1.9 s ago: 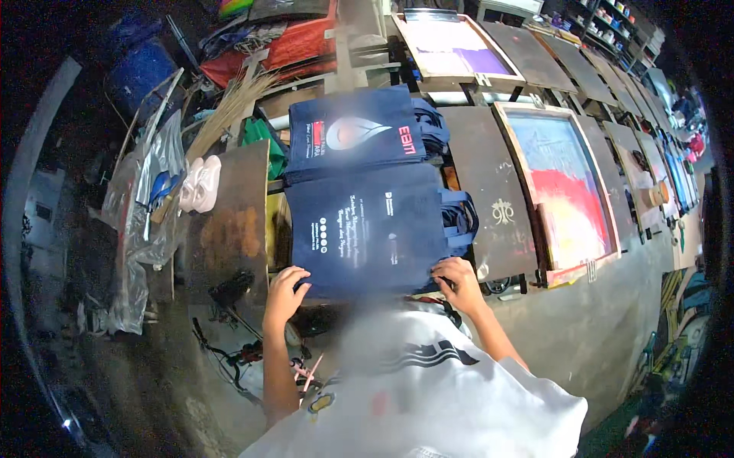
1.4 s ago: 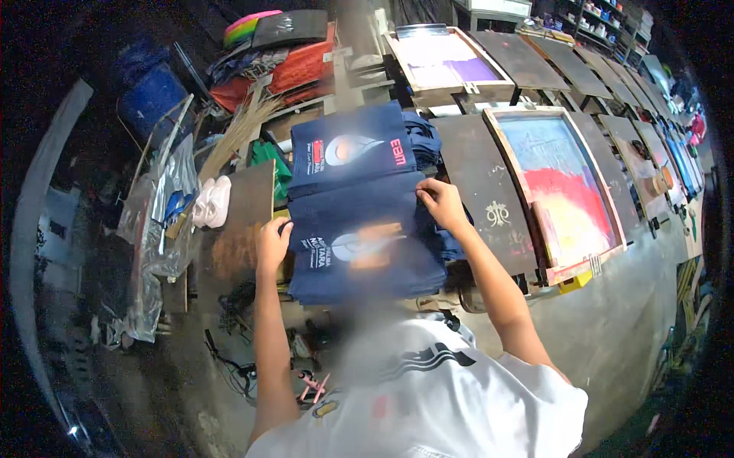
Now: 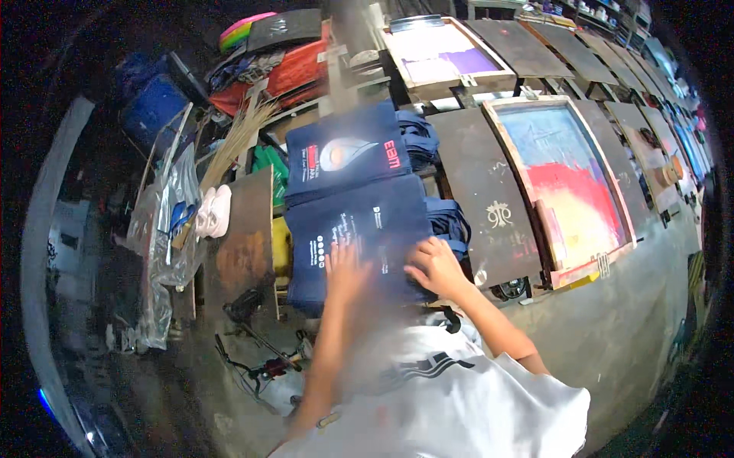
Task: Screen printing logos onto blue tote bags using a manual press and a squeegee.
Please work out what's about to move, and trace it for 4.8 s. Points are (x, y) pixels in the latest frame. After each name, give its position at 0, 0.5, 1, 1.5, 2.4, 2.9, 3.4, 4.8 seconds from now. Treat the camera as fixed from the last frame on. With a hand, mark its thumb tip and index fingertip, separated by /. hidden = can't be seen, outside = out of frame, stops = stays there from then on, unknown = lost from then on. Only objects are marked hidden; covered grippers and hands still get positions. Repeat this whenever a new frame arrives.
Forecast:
navy tote bag with white printed text: (360, 243) (368, 239) (367, 239) (368, 238) (362, 240) (355, 240) (343, 249) (364, 243)
right hand: (409, 271)/(414, 261) (415, 231)/(433, 203) (438, 214)/(434, 210) (436, 203)/(437, 198) (388, 238)/(386, 209) (393, 233)/(388, 204) (323, 235)/(313, 210) (453, 260)/(472, 240)

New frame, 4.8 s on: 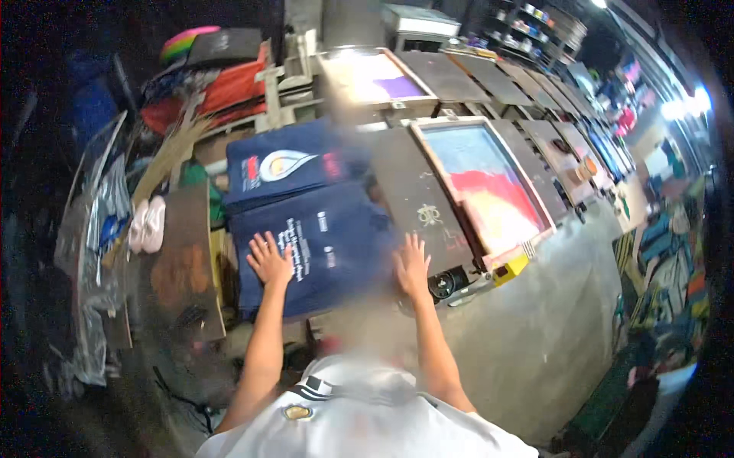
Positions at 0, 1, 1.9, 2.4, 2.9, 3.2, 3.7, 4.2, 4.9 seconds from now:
left hand: (287, 248)/(265, 233) (294, 269)/(275, 248) (312, 281)/(281, 251) (313, 284)/(285, 255) (310, 284)/(281, 254) (305, 284)/(276, 251) (304, 281)/(272, 248) (298, 277)/(278, 253) (550, 295)/(551, 293)
right hand: (393, 254)/(407, 236) (395, 264)/(400, 247) (395, 257)/(391, 240) (427, 225)/(413, 201) (433, 233)/(435, 210) (377, 246)/(389, 228) (379, 241)/(379, 232) (412, 239)/(406, 236) (551, 298)/(550, 294)

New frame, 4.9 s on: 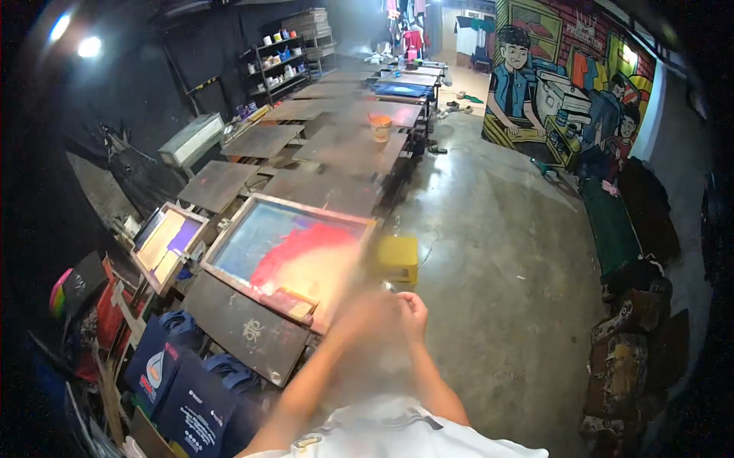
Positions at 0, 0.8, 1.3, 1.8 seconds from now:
left hand: (389, 308)/(393, 302) (496, 264)/(491, 252) (458, 171)/(465, 171) (513, 177)/(520, 181)
right hand: (405, 300)/(400, 298) (492, 256)/(492, 249) (474, 184)/(476, 171) (511, 166)/(511, 163)

